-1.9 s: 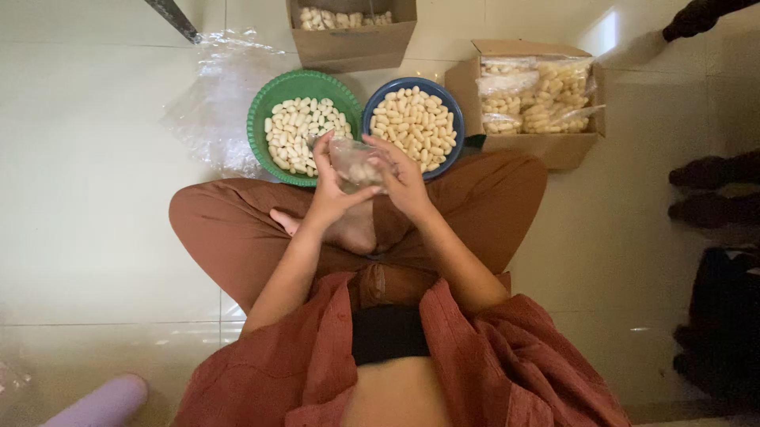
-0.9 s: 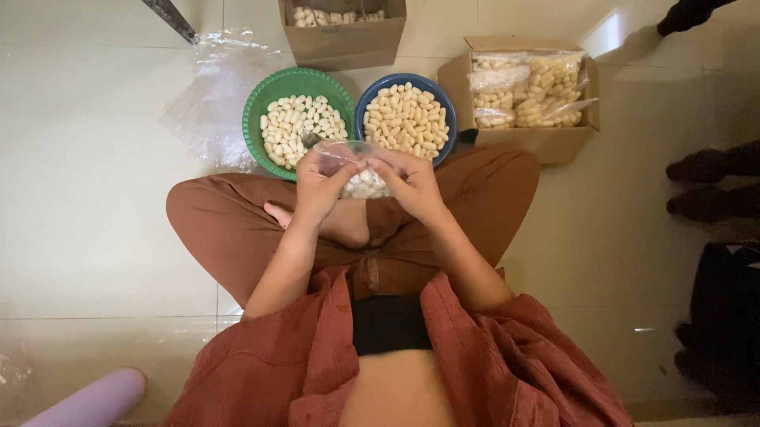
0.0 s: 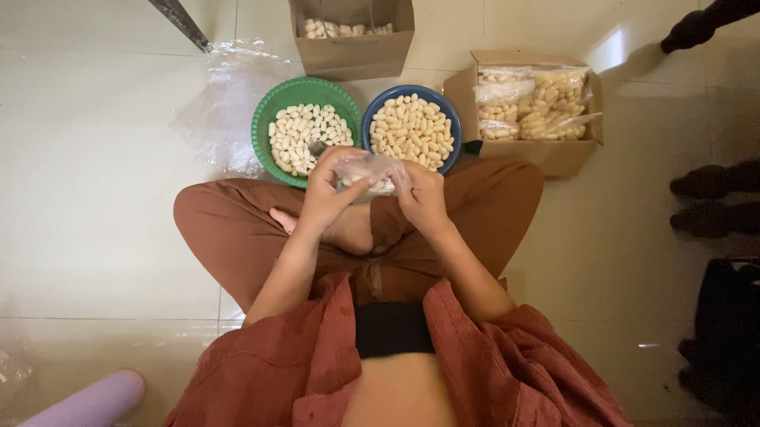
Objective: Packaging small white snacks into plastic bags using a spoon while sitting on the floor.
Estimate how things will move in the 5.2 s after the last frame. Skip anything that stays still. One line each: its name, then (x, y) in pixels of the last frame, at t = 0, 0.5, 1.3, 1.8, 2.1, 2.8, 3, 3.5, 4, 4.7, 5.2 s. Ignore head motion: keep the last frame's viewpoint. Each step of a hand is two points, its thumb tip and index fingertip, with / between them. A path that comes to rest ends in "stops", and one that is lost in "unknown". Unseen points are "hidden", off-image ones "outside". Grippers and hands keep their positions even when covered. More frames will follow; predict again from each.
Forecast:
clear plastic bag of white snacks: (373, 176) (373, 183) (361, 171) (374, 173) (375, 177) (371, 175) (385, 157) (376, 135) (326, 165) (315, 168) (315, 170)
left hand: (375, 181)/(365, 153) (367, 177)/(372, 171) (358, 170)/(363, 171) (371, 174)/(359, 154) (375, 179)/(365, 158) (374, 186)/(354, 157) (370, 187)/(353, 151) (345, 171)/(343, 165) (317, 174)/(307, 181) (292, 181)/(292, 176) (297, 181)/(305, 143)
right hand: (392, 171)/(389, 172) (373, 189)/(375, 163) (369, 195)/(366, 176) (370, 179)/(375, 157) (369, 194)/(373, 161) (365, 176)/(364, 176) (384, 156)/(375, 153) (373, 140)/(374, 132) (333, 166)/(328, 139) (335, 159)/(330, 142) (326, 159)/(305, 151)

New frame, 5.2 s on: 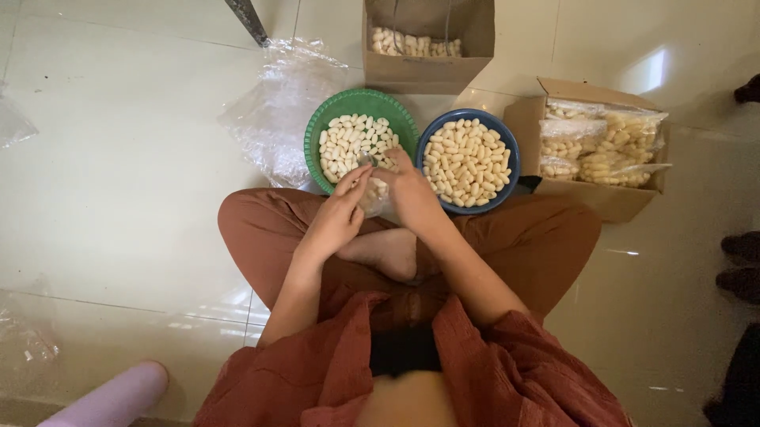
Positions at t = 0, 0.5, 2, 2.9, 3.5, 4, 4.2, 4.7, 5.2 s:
clear plastic bag of white snacks: (376, 199) (361, 204) (339, 178) (337, 154) (340, 159) (336, 157) (337, 158) (334, 154) (342, 152)
metal spoon: (368, 161) hidden (377, 163) (422, 136) (370, 155) (390, 155) (375, 170) (383, 167) (418, 143)
left hand: (357, 209)/(371, 171) (379, 234)/(364, 161) (360, 198)/(327, 143) (359, 173)/(327, 132) (358, 180)/(333, 137) (357, 176)/(328, 138) (356, 178)/(329, 140) (353, 175)/(323, 136) (355, 174)/(330, 137)
right hand: (389, 188)/(368, 178) (354, 205)/(336, 187) (384, 158)/(379, 160) (473, 134)/(459, 148) (396, 167)/(381, 150) (406, 161)/(404, 158) (385, 172)/(379, 167) (415, 164)/(404, 173) (467, 144)/(448, 143)

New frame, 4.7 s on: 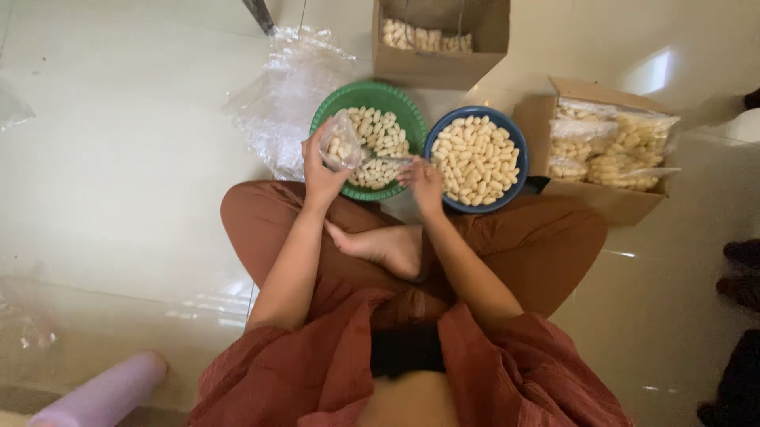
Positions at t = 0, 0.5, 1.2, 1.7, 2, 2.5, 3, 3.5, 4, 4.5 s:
metal spoon: (388, 158) (426, 134) (401, 148) (377, 169) (397, 162) (429, 145) (388, 132) (385, 159) (388, 166) (418, 153)
right hand: (421, 156)/(410, 164) (478, 137)/(458, 135) (423, 149)/(414, 142) (405, 162)/(392, 164) (428, 153)/(413, 158) (479, 131)/(460, 136) (431, 139)/(413, 130) (408, 162)/(399, 157) (418, 159)/(406, 163) (464, 142)/(446, 144)

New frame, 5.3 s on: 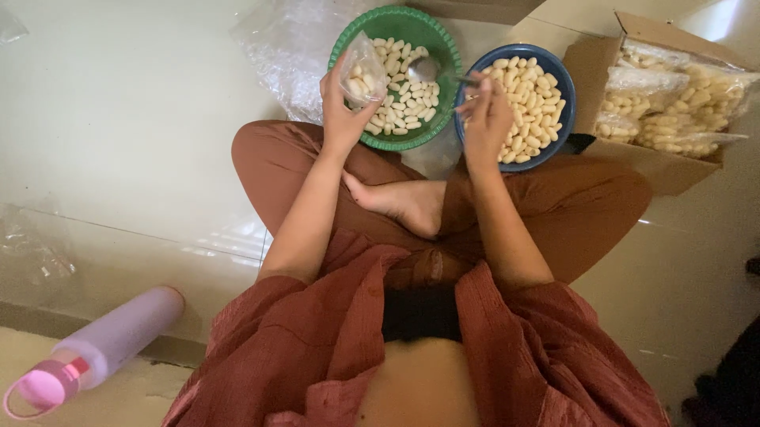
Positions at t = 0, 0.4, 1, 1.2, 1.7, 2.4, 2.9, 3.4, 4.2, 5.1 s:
clear plastic bag of white snacks: (361, 74) (362, 74) (355, 72) (359, 72) (381, 84) (364, 81) (363, 79) (366, 79) (365, 80) (360, 77)
metal spoon: (445, 75) (410, 113) (426, 111) (444, 102) (431, 76) (413, 107) (409, 116) (461, 88) (443, 81) (432, 105)
left hand: (382, 99)/(344, 54) (382, 102)/(344, 56) (378, 93)/(332, 46) (383, 98)/(337, 45) (395, 113)/(366, 56) (380, 102)/(349, 55) (381, 97)/(343, 51) (377, 105)/(348, 52) (380, 105)/(346, 52) (376, 100)/(338, 49)
right hand: (487, 84)/(472, 75) (436, 107)/(424, 106) (465, 98)/(448, 102) (492, 87)/(475, 95) (480, 69)/(456, 67) (447, 106)/(434, 102) (444, 106)/(427, 111) (524, 80)/(500, 87) (480, 91)/(463, 86) (478, 97)/(456, 100)

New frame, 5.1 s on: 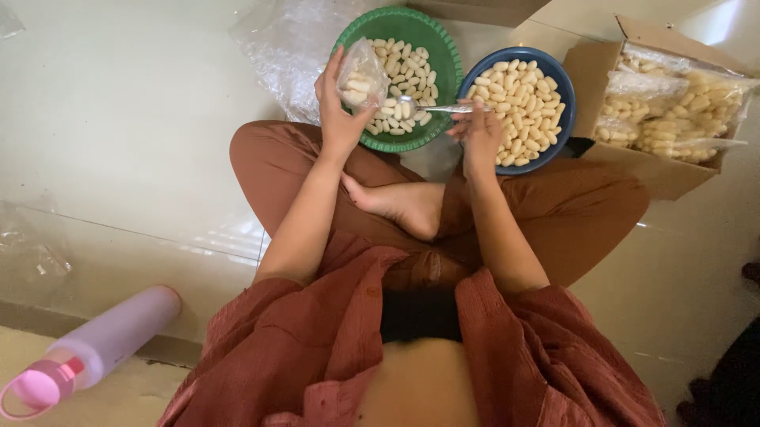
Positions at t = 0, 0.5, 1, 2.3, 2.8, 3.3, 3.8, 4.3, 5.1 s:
clear plastic bag of white snacks: (361, 78) (380, 83) (373, 85) (374, 83) (371, 80) (392, 107) (482, 172) (538, 202) (511, 206)
metal spoon: (433, 108) (452, 78) (457, 83) (471, 81) (453, 71) (437, 128) (432, 124) stops
left hand: (377, 102)/(340, 51) (392, 112)/(365, 55) (386, 111)/(362, 61) (387, 108)/(363, 59) (389, 107)/(361, 60) (410, 129)/(377, 74) (482, 215)/(479, 140) (529, 248)/(549, 172) (506, 219)/(514, 182)
right hand: (479, 100)/(457, 103) (511, 73)/(487, 70) (502, 85)/(485, 82) (533, 77)/(503, 76) (513, 104)/(481, 100) (437, 157)/(466, 107) (462, 201)/(490, 131) (509, 221)/(541, 159) (517, 206)/(519, 184)

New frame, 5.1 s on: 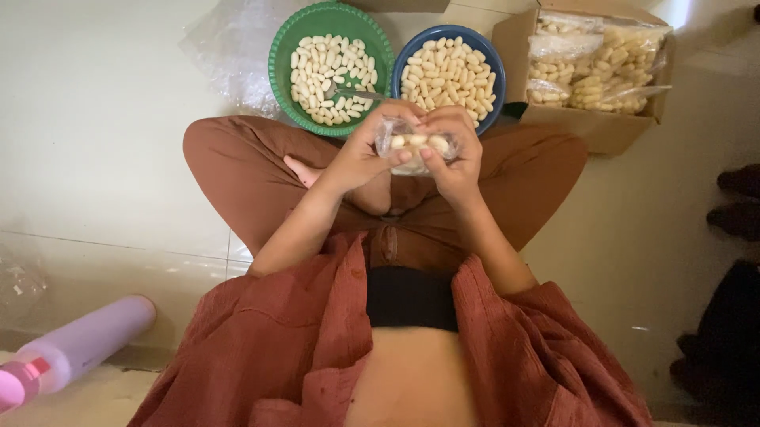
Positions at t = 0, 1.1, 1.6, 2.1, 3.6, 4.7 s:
clear plastic bag of white snacks: (416, 146) (409, 150) (411, 153) (411, 144) (411, 162) (396, 162)
left hand: (410, 157)/(413, 122) (401, 131)/(397, 117) (401, 122)/(397, 115) (394, 122)/(389, 111) (391, 148)/(391, 133) (375, 162)/(385, 143)
right hand: (421, 145)/(424, 128) (425, 119)/(418, 127) (411, 123)/(415, 123) (391, 153)/(408, 124) (392, 158)/(404, 151) (413, 165)/(400, 152)

